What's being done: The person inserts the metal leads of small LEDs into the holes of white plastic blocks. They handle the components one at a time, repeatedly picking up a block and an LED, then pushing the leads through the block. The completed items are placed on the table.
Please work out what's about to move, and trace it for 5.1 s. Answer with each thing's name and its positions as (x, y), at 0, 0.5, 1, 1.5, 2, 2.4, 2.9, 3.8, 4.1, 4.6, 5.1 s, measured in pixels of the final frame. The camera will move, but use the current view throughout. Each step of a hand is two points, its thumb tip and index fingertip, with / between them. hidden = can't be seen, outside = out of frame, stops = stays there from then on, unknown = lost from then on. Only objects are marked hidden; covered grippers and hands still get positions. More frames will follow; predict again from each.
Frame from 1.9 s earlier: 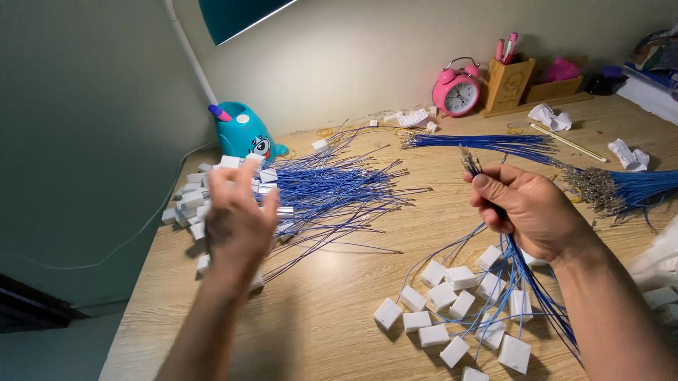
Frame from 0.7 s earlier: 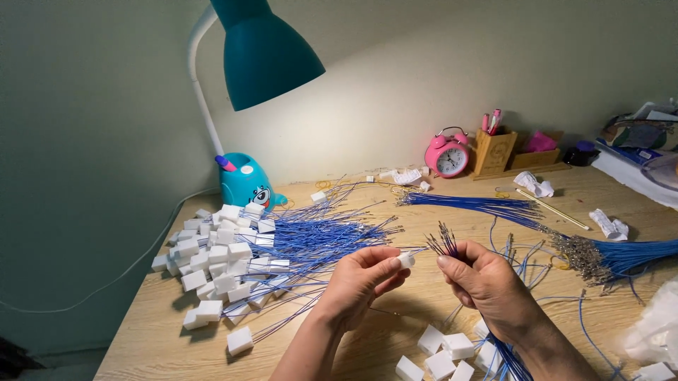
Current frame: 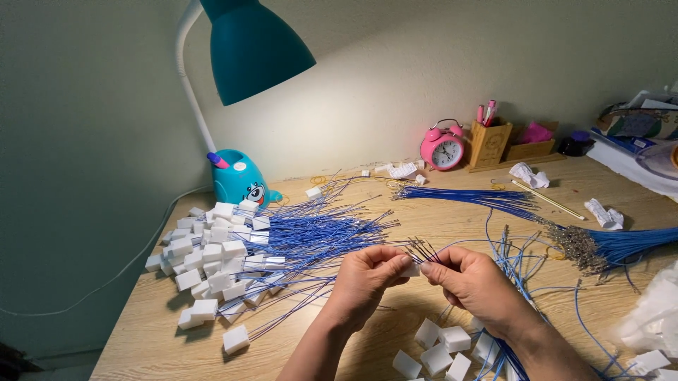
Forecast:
bunch of blue wires with metal tips: (449, 271) (449, 265) (457, 262) (467, 259) (461, 265) (458, 266) (458, 264) (448, 269) (450, 269) (449, 269) (500, 262)
white plastic block: (410, 269) (408, 268) (410, 262) (401, 265) (405, 267) (408, 269) (409, 268) (412, 272) (411, 271) (410, 268) (313, 190)
left hand: (409, 259)/(409, 260) (404, 254)/(406, 261) (407, 257)/(411, 255) (395, 266)/(398, 244) (400, 268)/(403, 252) (402, 269)/(405, 255) (402, 270)/(406, 254) (406, 271)/(407, 259) (407, 269)/(409, 257) (406, 267)/(407, 255) (311, 189)/(307, 173)
right hand: (423, 267)/(427, 275) (425, 265)/(424, 272) (433, 259)/(432, 255) (447, 264)/(451, 269) (444, 273)/(452, 285) (442, 273)/(451, 281) (441, 272)/(446, 275) (426, 273)/(433, 279) (428, 271)/(436, 281) (425, 270)/(430, 282) (486, 246)/(477, 259)

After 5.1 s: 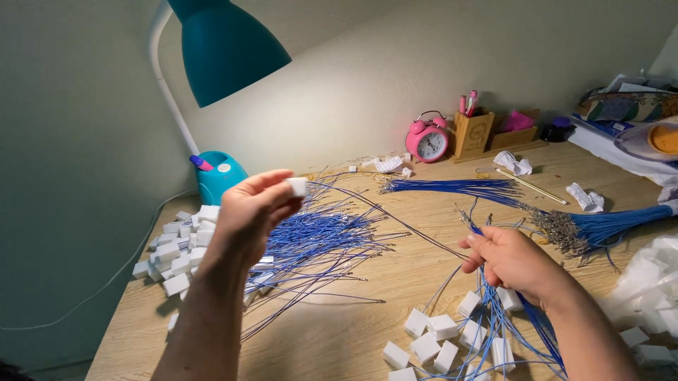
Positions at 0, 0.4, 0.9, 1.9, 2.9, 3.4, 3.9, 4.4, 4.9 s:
bunch of blue wires with metal tips: (485, 249) (486, 240) (482, 241) (429, 256) (428, 252) (437, 253) (436, 257) (432, 259) (428, 263)
white plastic block: (297, 187) (210, 214) stops
white plastic block: hidden hidden (421, 321) (363, 253) (375, 256) (379, 260) (383, 265) (386, 268) (389, 270)
left hand: (295, 186)/(291, 171) (201, 225)/(190, 211) (434, 341)/(422, 323) (355, 247)/(370, 240) (379, 255)/(384, 244) (381, 266)/(385, 247) (377, 265)/(384, 250) (381, 267)/(387, 253) (382, 269)/(388, 256)
right hand: (471, 234)/(463, 247) (476, 215)/(471, 243) (469, 223)/(469, 241) (411, 260)/(411, 261) (411, 255)/(408, 257) (418, 256)/(418, 262) (418, 263)/(421, 270) (415, 268)/(418, 270) (409, 270)/(411, 275)

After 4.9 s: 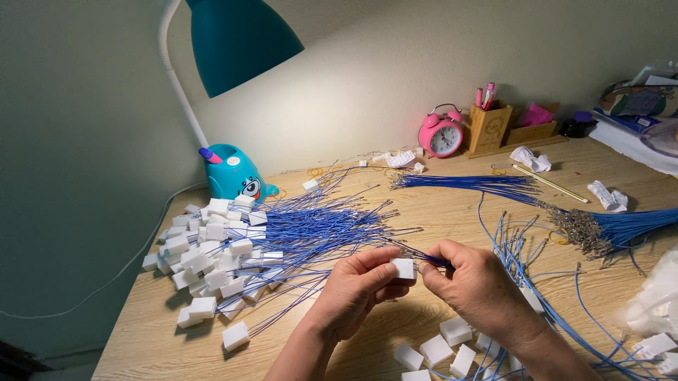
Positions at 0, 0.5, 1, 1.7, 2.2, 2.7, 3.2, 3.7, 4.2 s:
bunch of blue wires with metal tips: (442, 262) (438, 261) (494, 244) (489, 252) (486, 234) (486, 242) (469, 259) (445, 265) (449, 250)
white plastic block: (403, 269) (397, 264) (277, 204) (274, 197) (246, 206) stops
white plastic block: hidden hidden hidden hidden hidden (431, 303) (417, 270) (392, 260) (388, 262)
left hand: (394, 267)/(400, 255) (391, 260)/(399, 248) (272, 208)/(273, 190) (267, 200)/(270, 184) (244, 216)/(243, 200) (444, 316)/(420, 310) (428, 273)/(424, 270) (404, 249)/(402, 254) (385, 243)/(397, 245)
right hand: (422, 270)/(424, 274) (421, 261)/(420, 277) (482, 238)/(478, 246) (482, 256)/(480, 259) (473, 233)/(465, 234) (474, 227)/(474, 235) (443, 247)/(441, 251) (426, 263)/(423, 275) (430, 254)/(429, 262)

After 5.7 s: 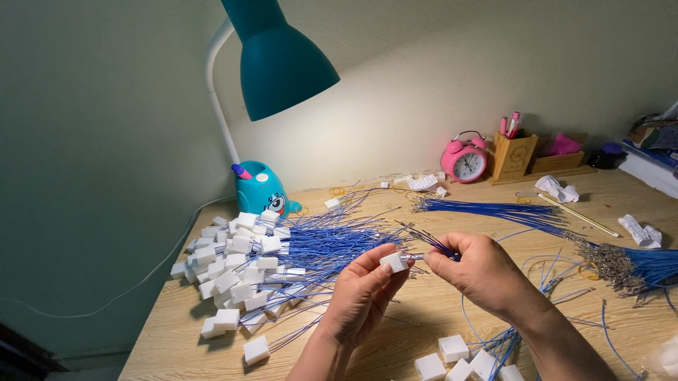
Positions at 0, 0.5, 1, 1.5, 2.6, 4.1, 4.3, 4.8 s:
bunch of blue wires with metal tips: (447, 252) (448, 254) (445, 253) (435, 257) (433, 256) (423, 265) (418, 266) (426, 264)
white plastic block: (394, 262) (400, 264) (401, 263) (407, 267) (408, 270) (400, 270) stops
right hand: (428, 256)/(434, 269) (425, 261)/(436, 271) (426, 262)/(435, 270) (420, 266)/(430, 273) (416, 264)/(429, 275) (413, 271)/(417, 276) stops

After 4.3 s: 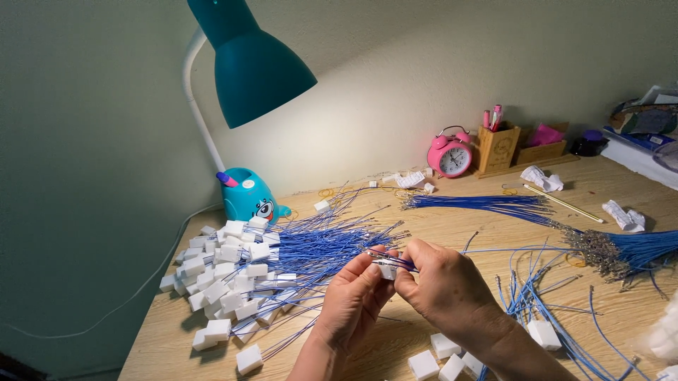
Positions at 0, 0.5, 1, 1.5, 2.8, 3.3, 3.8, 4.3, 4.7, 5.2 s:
bunch of blue wires with metal tips: (407, 265) (414, 262) (414, 261) (410, 260) (407, 258) (470, 244) (475, 215) (489, 205) (488, 206) (453, 239)
white plastic block: (386, 270) (386, 267) (387, 267) (387, 268) (384, 265) (288, 233) (236, 227) stops
white plastic block: hidden hidden hidden hidden hidden hidden hidden (448, 344) (447, 330) (396, 245)
left hand: (379, 266)/(385, 248) (377, 264)/(378, 245) (380, 265)/(381, 249) (382, 266)/(383, 252) (378, 261)/(382, 251) (279, 231)/(284, 217) (285, 241)/(273, 222) (450, 353)/(444, 352) (445, 346)/(443, 354) (391, 243)/(404, 233)
right hand: (403, 270)/(410, 269) (405, 270)/(410, 272) (405, 268)/(412, 269) (402, 266)/(409, 271) (395, 264)/(397, 273) (467, 249)/(462, 265) (469, 213)/(472, 233) (478, 204)/(467, 211) (478, 205)/(469, 215) (440, 235)/(439, 249)

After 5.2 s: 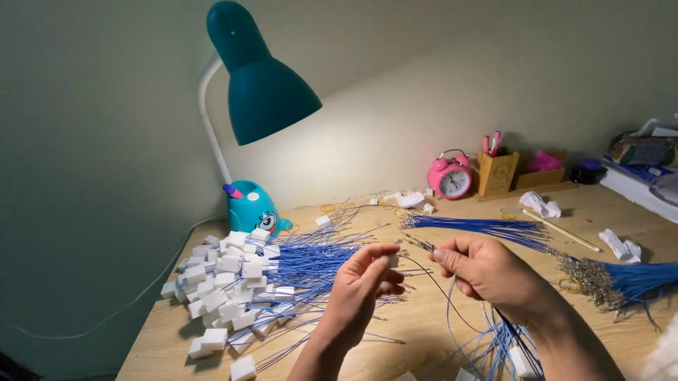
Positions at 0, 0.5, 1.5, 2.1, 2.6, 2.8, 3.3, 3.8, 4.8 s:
bunch of blue wires with metal tips: (447, 257) (426, 265) (442, 259) (435, 263) (429, 268) (429, 268) (428, 266) (422, 267) (429, 260)
white plastic block: (392, 260) (386, 270) (380, 271) (387, 272) (394, 276) (394, 275) (397, 277) (396, 276) (388, 273)
left hand: (387, 258)/(400, 250) (393, 258)/(393, 262) (378, 268)/(379, 253) (381, 270)/(387, 261) (388, 273)/(396, 262) (389, 272)/(395, 262) (391, 272)/(398, 265) (392, 270)/(399, 264) (383, 268)/(390, 259)
right hand: (435, 254)/(433, 266) (420, 266)/(421, 277) (424, 266)/(432, 279) (422, 273)/(428, 281) (417, 276)/(425, 285) (414, 275)/(424, 286) (415, 275)/(427, 284) (409, 272)/(416, 277) (414, 262)/(410, 277)

